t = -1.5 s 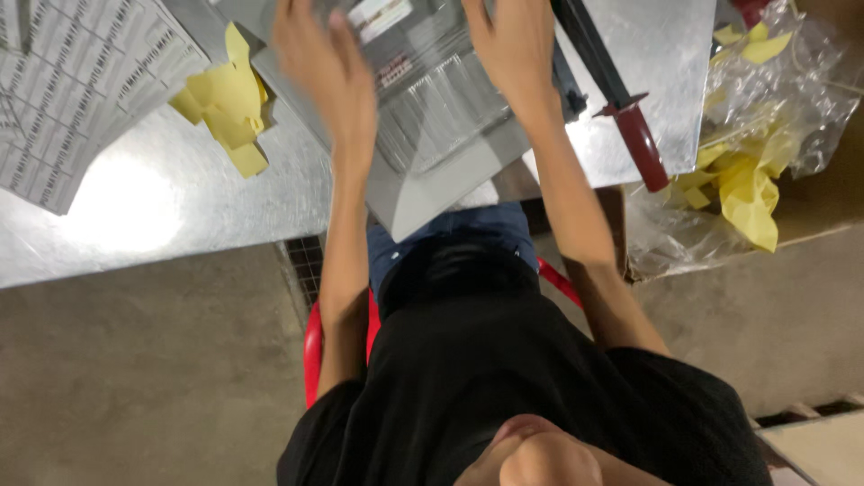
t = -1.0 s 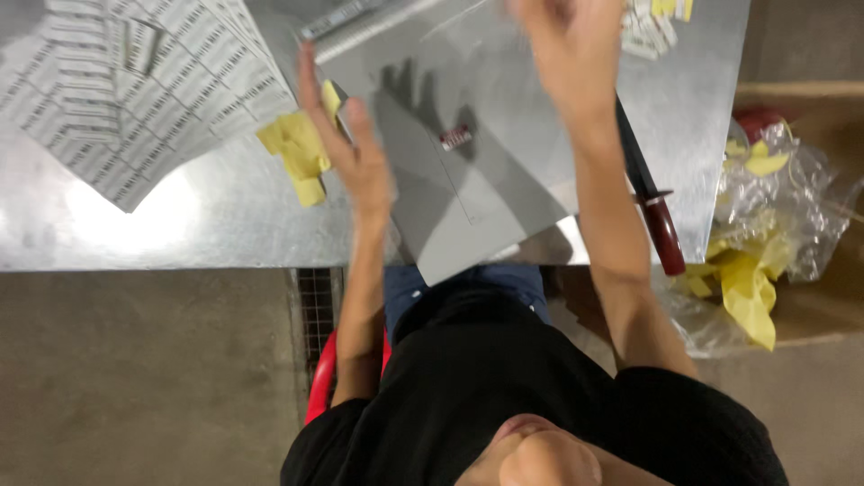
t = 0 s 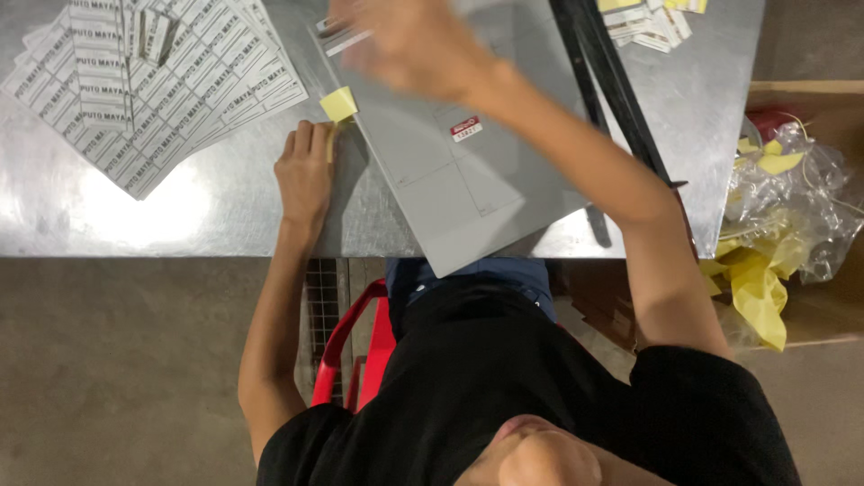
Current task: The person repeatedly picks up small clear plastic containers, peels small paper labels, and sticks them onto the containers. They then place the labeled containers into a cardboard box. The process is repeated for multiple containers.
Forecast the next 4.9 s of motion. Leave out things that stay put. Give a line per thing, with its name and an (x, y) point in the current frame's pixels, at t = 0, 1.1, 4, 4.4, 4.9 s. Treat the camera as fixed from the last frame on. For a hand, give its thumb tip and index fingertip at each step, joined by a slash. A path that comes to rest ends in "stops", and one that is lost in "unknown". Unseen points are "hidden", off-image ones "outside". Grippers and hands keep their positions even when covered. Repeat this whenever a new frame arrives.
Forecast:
yellow backing paper scraps: (335, 115) (845, 194) hidden hidden hidden
left hand: (331, 133)/(329, 128) (804, 185)/(823, 141) (474, 164)/(485, 146) (474, 160)/(482, 146) (469, 154)/(479, 144)
right hand: (362, 56)/(353, 30) (769, 181)/(763, 144) outside (574, 60)/(585, 28) (598, 124)/(612, 86)

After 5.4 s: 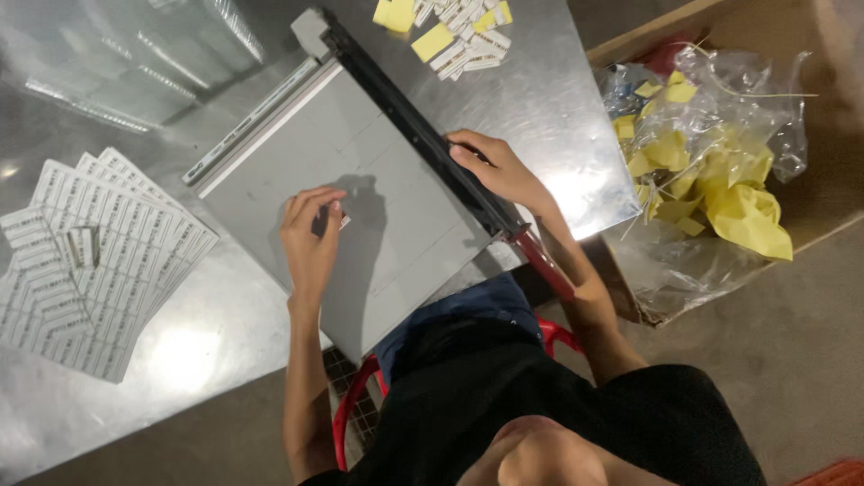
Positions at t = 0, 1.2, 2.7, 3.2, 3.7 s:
grey guillotine paper cutter: (351, 200) (336, 208) stops
left hand: (338, 204)/(344, 197) (367, 173)/(370, 170) unknown
right hand: (451, 155)/(443, 143) (468, 140)/(460, 143) (470, 137)/(462, 139) (464, 139)/(458, 140) (466, 146)/(458, 148)

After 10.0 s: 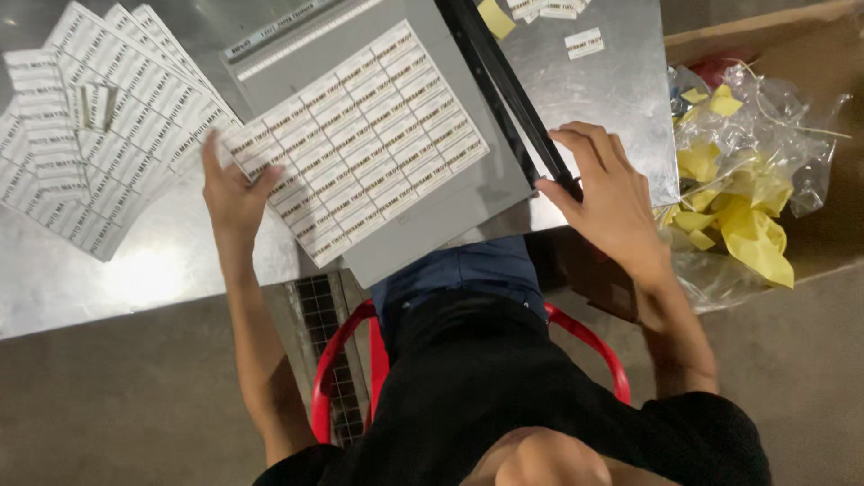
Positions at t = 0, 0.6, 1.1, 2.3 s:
sesame twist label sheet: (356, 142) (360, 135) (350, 154) (410, 143)
left hand: (279, 164)/(211, 122) (437, 88)/(384, 35) (402, 82)/(368, 83) (404, 58)/(380, 31)
right hand: (537, 185)/(553, 136) (573, 150)/(573, 119) (576, 119)/(578, 88) (472, 227)/(484, 143)

